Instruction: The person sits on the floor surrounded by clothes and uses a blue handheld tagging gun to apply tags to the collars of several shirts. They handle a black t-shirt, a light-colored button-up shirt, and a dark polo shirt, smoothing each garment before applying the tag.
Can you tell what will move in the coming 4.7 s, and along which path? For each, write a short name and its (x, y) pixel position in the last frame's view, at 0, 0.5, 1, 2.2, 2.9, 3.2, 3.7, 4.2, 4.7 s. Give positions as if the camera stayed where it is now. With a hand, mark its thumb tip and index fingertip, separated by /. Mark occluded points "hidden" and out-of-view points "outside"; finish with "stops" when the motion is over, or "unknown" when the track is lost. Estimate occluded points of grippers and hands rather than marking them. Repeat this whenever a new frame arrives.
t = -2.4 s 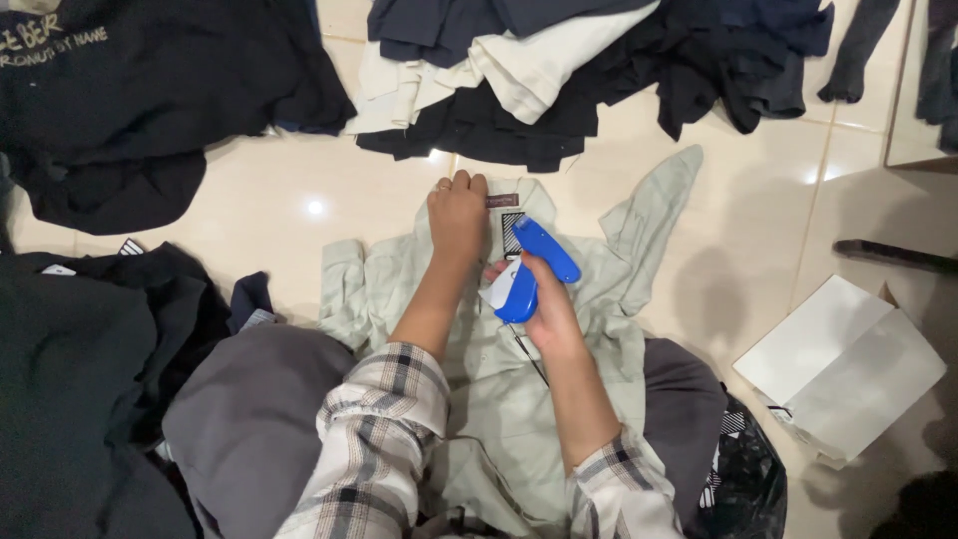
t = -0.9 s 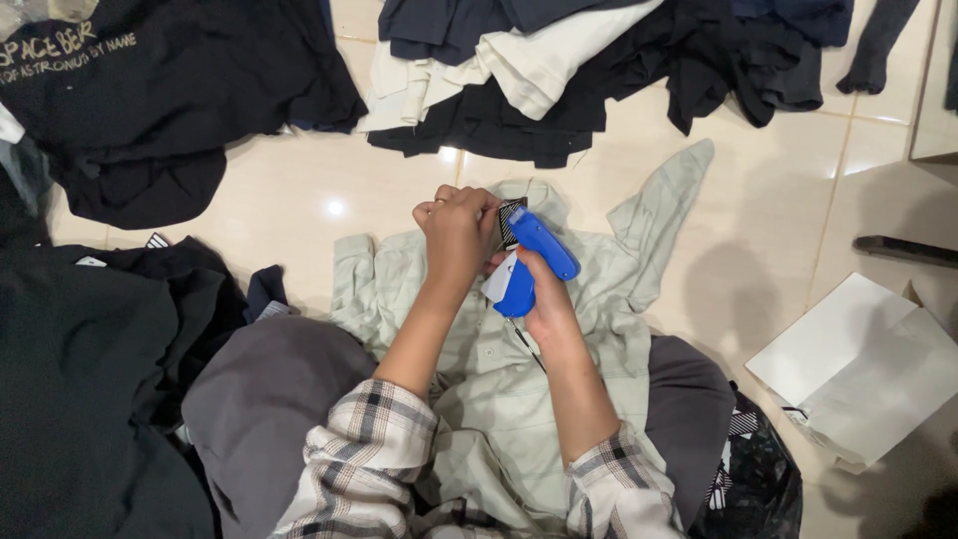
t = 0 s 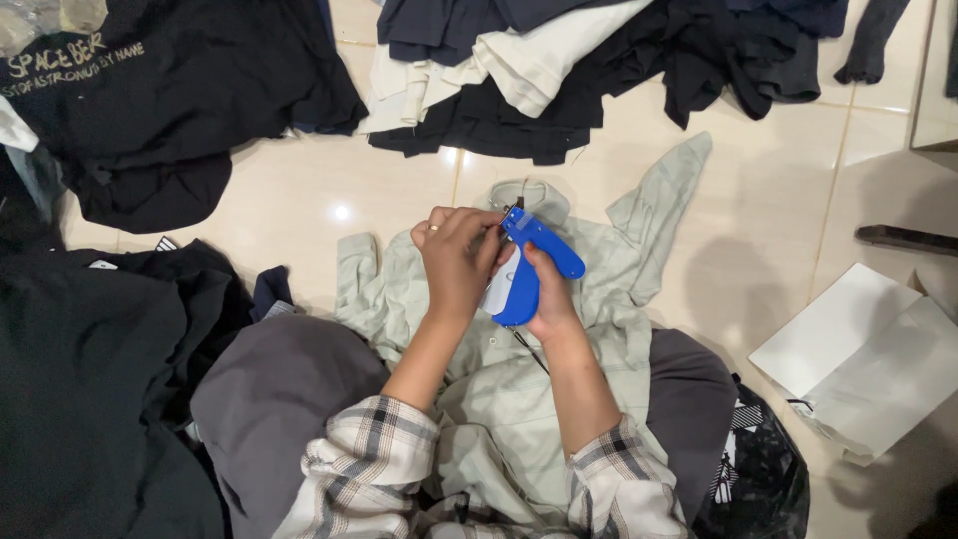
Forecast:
blue tagging gun: (531, 265) (537, 268) (525, 269) (759, 526) (756, 520) (756, 520) hidden hidden hidden
pale green collared shirt: (506, 359) (505, 358) (501, 345) (536, 386) (522, 350) (493, 332) (480, 336) (209, 423) (132, 418)
black-and-white striped hang tag: hidden hidden (460, 195) (450, 206) (450, 206) (450, 206) (424, 192) (34, 341) outside
left hand: (498, 226)/(505, 221) (503, 227)/(513, 222) (441, 190)/(443, 185) (725, 528)/(734, 520) (439, 258)/(446, 246) (381, 258)/(356, 225) (306, 245)/(306, 224) outside outside
right hand: (527, 241)/(502, 258) (534, 243)/(515, 273) (519, 250)/(495, 261) (731, 530)/(776, 505) (624, 339)/(637, 300) (565, 240)/(570, 206) (536, 205)/(550, 186) (140, 324)/(122, 293) (66, 366)/outside

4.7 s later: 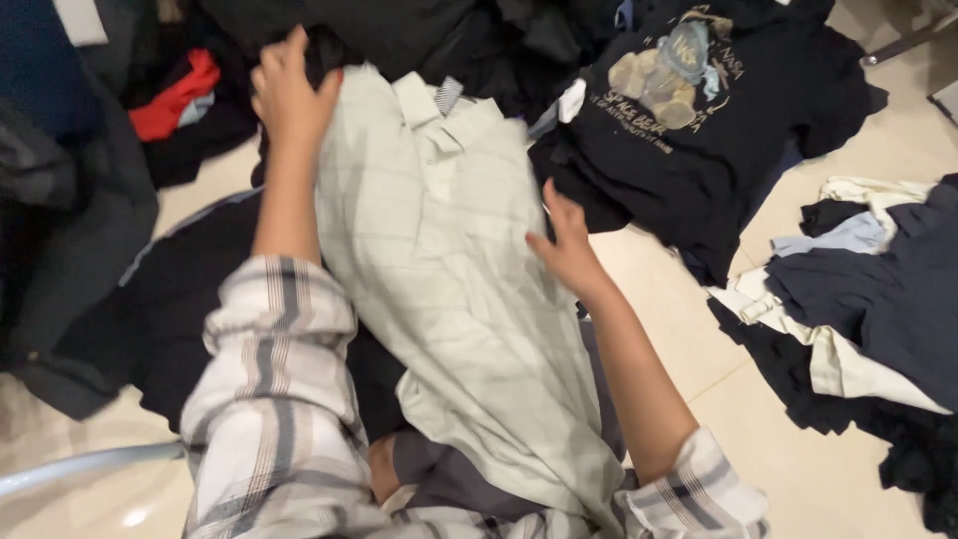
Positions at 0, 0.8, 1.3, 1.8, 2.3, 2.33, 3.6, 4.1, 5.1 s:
pale green collared shirt: (457, 277) (471, 278) (377, 276) (365, 274) (375, 233) stops
navy polo shirt: (883, 299) (883, 299) (883, 299) (883, 299) (883, 299) (883, 299) (883, 299) (883, 299) (931, 365)
left hand: (339, 76)/(301, 28) (419, 359)/(417, 352) (69, 251)/(59, 259) (238, 288)/(210, 267) (324, 261)/(301, 235) (348, 257)/(329, 228) (694, 452)/(704, 415) (761, 350)/(780, 316) (766, 379)/(794, 376)
right hand: (529, 237)/(550, 184) (558, 423)/(572, 374) (439, 425)/(419, 390) (405, 392)/(379, 365) (469, 364)/(456, 323) (488, 362)/(479, 321) (703, 491)/(731, 466) (822, 385)/(889, 379) (806, 498)/(827, 459)

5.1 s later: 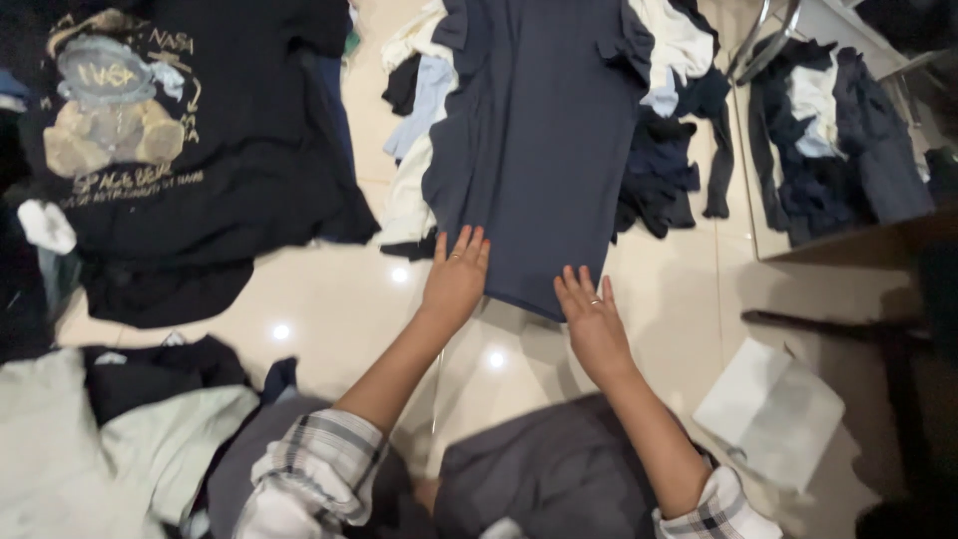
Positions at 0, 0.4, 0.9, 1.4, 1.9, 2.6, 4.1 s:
navy polo shirt: (536, 150) (510, 283) (491, 370) (492, 343) (484, 397) (468, 411) (498, 398)
left hand: (470, 268)/(486, 242) (451, 449)/(459, 418) (508, 511)/(492, 489) (429, 450)/(440, 382) (455, 363)/(460, 336) (455, 372)/(459, 343) (648, 491)/(671, 445)
right hand: (576, 317)/(557, 279) (564, 497)/(536, 457) outside/(528, 521) (501, 434)/(499, 406) (517, 361)/(513, 335) (485, 365)/(486, 352) (675, 495)/(704, 456)

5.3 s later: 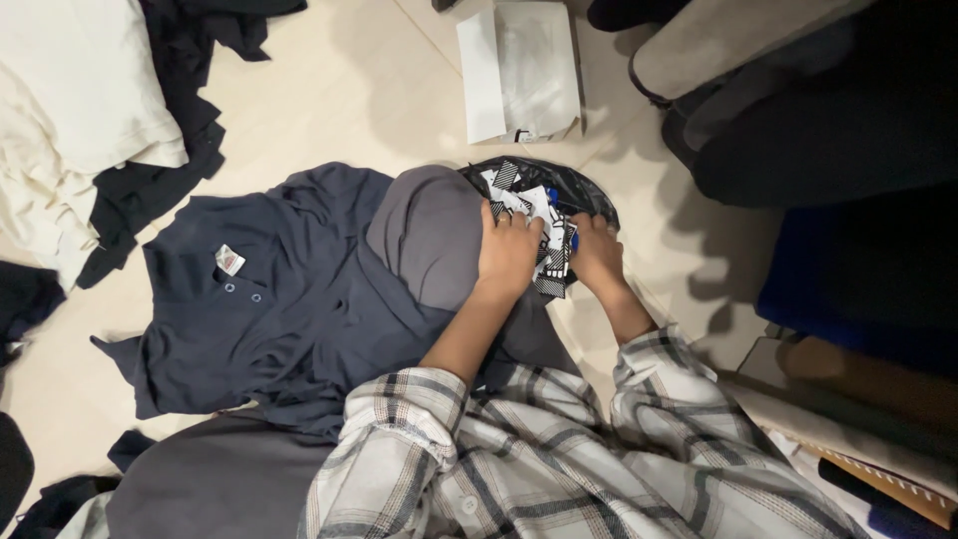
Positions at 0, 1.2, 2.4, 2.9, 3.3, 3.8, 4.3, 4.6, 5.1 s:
blue tagging gun: (560, 217) (560, 217) (579, 209) (587, 215) (598, 206) (588, 195) (607, 232) (644, 210) (435, 195)
black-and-white striped hang tag: hidden hidden hidden hidden hidden hidden hidden (535, 221) (343, 248)
left hand: (527, 237)/(533, 229) (524, 234)/(529, 224) (523, 224)/(530, 210) (530, 225)/(529, 209) (528, 233)/(535, 216) (523, 233)/(531, 215) (529, 228)/(526, 210) (525, 226)/(525, 213) (324, 251)/(307, 227)
right hand: (575, 253)/(573, 220) (588, 220)/(586, 209) (600, 217)/(590, 189) (607, 215)/(588, 191) (622, 197)/(607, 176) (611, 191)/(600, 167) (626, 237)/(589, 236) (653, 220)/(621, 207) (461, 223)/(400, 182)

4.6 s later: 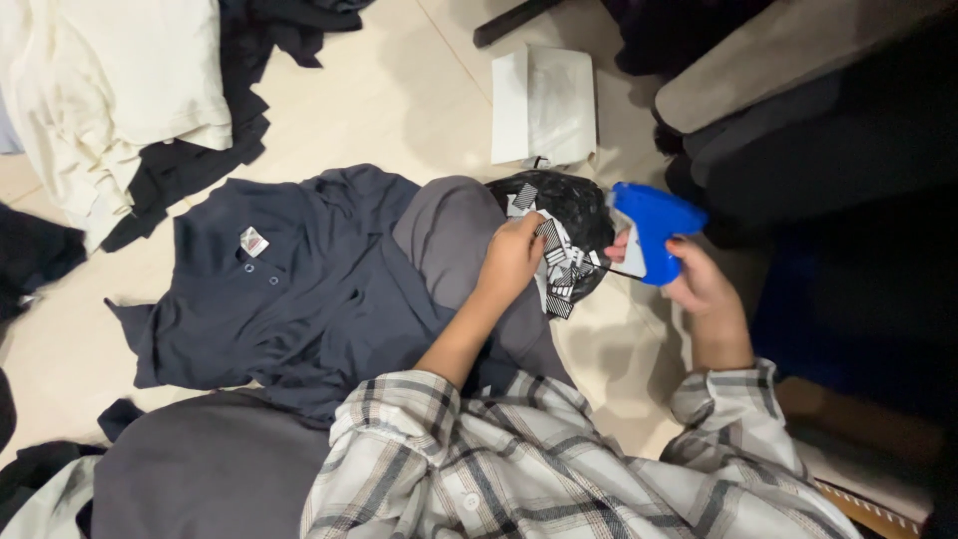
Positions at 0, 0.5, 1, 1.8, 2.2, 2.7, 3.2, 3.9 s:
blue tagging gun: (653, 229) (493, 168) (317, 278) (318, 275) (310, 240) (295, 240) stops
navy polo shirt: (296, 281) (296, 281) (296, 281) (296, 281) (296, 281) (320, 296) (297, 300) (309, 300)
black-and-white striped hang tag: (549, 234) (378, 230) (277, 292) (311, 293) (306, 260) (285, 256) stops
left hand: (540, 237)/(542, 226) (359, 230)/(348, 206) (258, 293)/(234, 277) (287, 285)/(277, 263) (259, 254)/(251, 249) (270, 248)/(234, 247) (249, 254)/(202, 227) (251, 244)/(237, 228)
right hand: (659, 239)/(631, 226) (511, 195)/(455, 161) (323, 285)/(308, 284) (298, 295)/(317, 272) (282, 252)/(313, 241) (266, 250)/(294, 240) stops

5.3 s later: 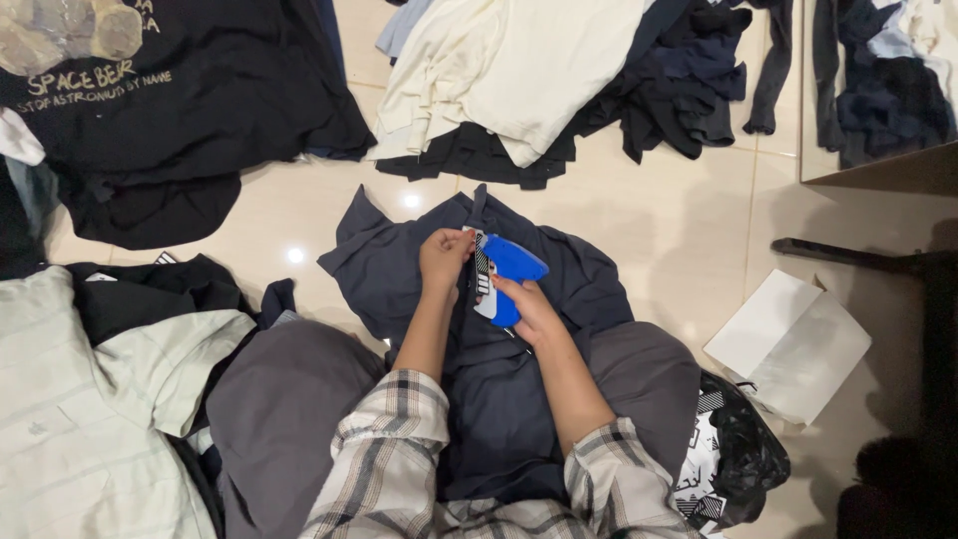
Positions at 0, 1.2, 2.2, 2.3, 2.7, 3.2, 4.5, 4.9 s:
left hand: (471, 234)/(468, 234) (462, 252)/(463, 232) (465, 251)/(445, 242) (464, 253)/(445, 242) (461, 248)/(444, 239) (457, 249)/(446, 236) (475, 234)/(463, 237) (470, 240)/(460, 237)
right hand: (482, 273)/(485, 270) (473, 278)/(480, 275) (477, 284)/(478, 283) (477, 283)/(480, 287) (479, 287)/(474, 280) (491, 299)/(484, 292) (480, 273)/(494, 256) (478, 270)/(492, 254)

